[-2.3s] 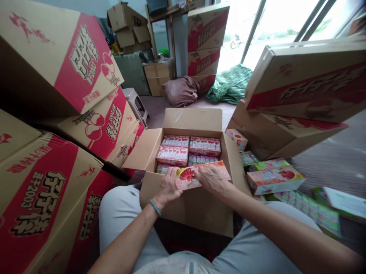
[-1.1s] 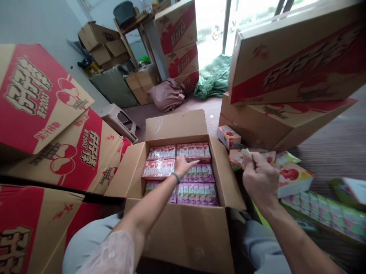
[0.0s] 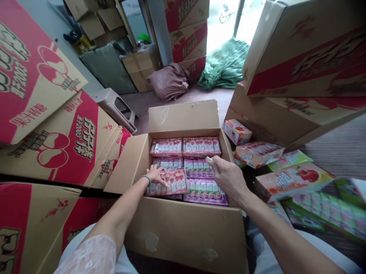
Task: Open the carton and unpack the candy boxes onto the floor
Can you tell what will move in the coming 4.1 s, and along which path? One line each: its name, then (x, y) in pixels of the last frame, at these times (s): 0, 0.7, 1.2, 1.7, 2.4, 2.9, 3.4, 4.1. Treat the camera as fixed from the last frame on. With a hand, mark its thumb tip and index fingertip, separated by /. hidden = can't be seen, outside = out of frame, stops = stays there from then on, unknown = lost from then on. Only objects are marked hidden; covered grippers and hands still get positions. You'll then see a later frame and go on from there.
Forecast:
small utility knife: (209, 160) (210, 161) (208, 159) (173, 209) (211, 201) (243, 207) (230, 202) (233, 192)
orange strawberry candy box: (169, 181) (174, 187) (179, 172) (193, 185) (192, 190) (228, 162) (254, 141) (254, 141)
orange strawberry candy box: (201, 146) (201, 146) (201, 146) (201, 146) (201, 146) (201, 146) (201, 146) (204, 155)
left hand: (167, 188)/(164, 169) (164, 196)/(164, 181) (164, 182)/(161, 169) (174, 222)/(163, 199) (162, 223)/(166, 201) unknown
right hand: (211, 161)/(212, 168) (214, 162)/(215, 166) (212, 163)/(209, 163) (180, 212)/(180, 213) (218, 206)/(213, 206) (262, 214)/(255, 214) (238, 205)/(234, 208) (239, 192)/(238, 199)

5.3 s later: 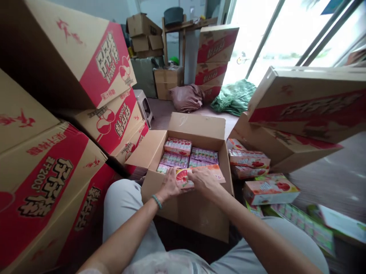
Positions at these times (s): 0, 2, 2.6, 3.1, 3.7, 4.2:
small utility knife: (188, 174) (269, 147) (233, 147) (227, 149) (229, 150) (206, 173)
orange strawberry candy box: (200, 176) (256, 176) stops
orange strawberry candy box: (178, 146) (178, 146) (179, 147) (176, 158) (188, 159) (194, 175)
left hand: (188, 187)/(181, 169) (230, 159)/(228, 154) (188, 152)/(185, 141) (168, 157)/(174, 147) (180, 160)/(179, 150) (182, 185)/(180, 170)
right hand: (193, 180)/(192, 182) (269, 145)/(260, 154) (232, 147)/(231, 155) (227, 149)/(226, 156) (230, 150)/(226, 153) (207, 179)/(205, 180)

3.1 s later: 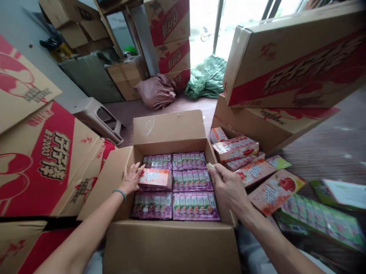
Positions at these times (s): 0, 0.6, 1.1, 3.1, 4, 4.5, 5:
small utility knife: (210, 167) (213, 173) (184, 232) (248, 167) (226, 165) hidden hidden
orange strawberry candy box: (154, 179) (163, 188) (177, 213) (251, 169) stops
left hand: (140, 185)/(146, 168) (145, 206)/(140, 188) (154, 257)/(144, 232) (182, 178)/(174, 177) (156, 173)/(144, 176) (156, 178)/(139, 182) (157, 179)/(143, 176)
right hand: (211, 169)/(212, 178) (214, 175)/(211, 177) (187, 247)/(185, 246) (248, 167)/(243, 176) (224, 166)/(225, 171) unknown

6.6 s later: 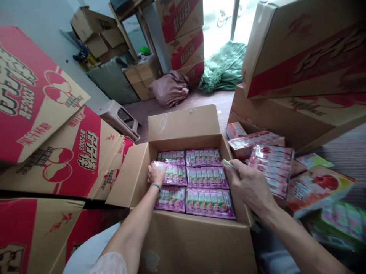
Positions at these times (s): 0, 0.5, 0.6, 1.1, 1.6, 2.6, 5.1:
small utility knife: (227, 164) (227, 165) (230, 163) (229, 172) (166, 240) (236, 209) (274, 165)
purple passion fruit candy box: (170, 174) (174, 172) (174, 174) (172, 208) (185, 242) (186, 233) outside
left hand: (166, 167)/(156, 165) (182, 158)/(161, 155) (187, 162)/(167, 155) (159, 195)/(145, 175) (172, 256)/(154, 217) (169, 252)/(155, 215) (189, 185)/(178, 172)
right hand: (226, 166)/(228, 175) (228, 165)/(230, 174) (230, 165)/(231, 173) (230, 175)/(231, 183) (173, 251)/(171, 251) (252, 218)/(252, 215) (267, 168)/(260, 175)

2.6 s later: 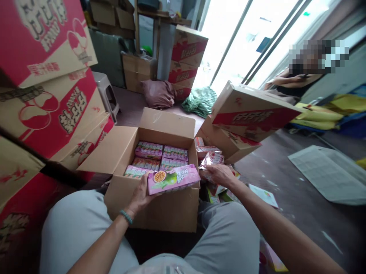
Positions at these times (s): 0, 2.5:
small utility knife: (202, 168) (220, 152)
purple passion fruit candy box: (174, 179) (260, 202)
purple passion fruit candy box: (173, 164) (185, 157)
left hand: (159, 191)/(150, 172) (179, 156)/(169, 150)
right hand: (209, 170)/(208, 171) (218, 152)/(214, 156)

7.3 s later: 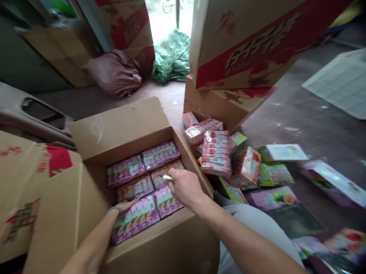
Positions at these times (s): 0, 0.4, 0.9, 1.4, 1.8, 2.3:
small utility knife: (167, 178) (167, 178) (183, 173) (147, 272) hidden hidden
purple passion fruit candy box: (137, 216) (129, 220) (114, 213) (157, 230) (170, 221) (175, 219)
right hand: (169, 178)/(171, 180) (170, 178)/(172, 180) (185, 177)/(182, 178) outside outside outside

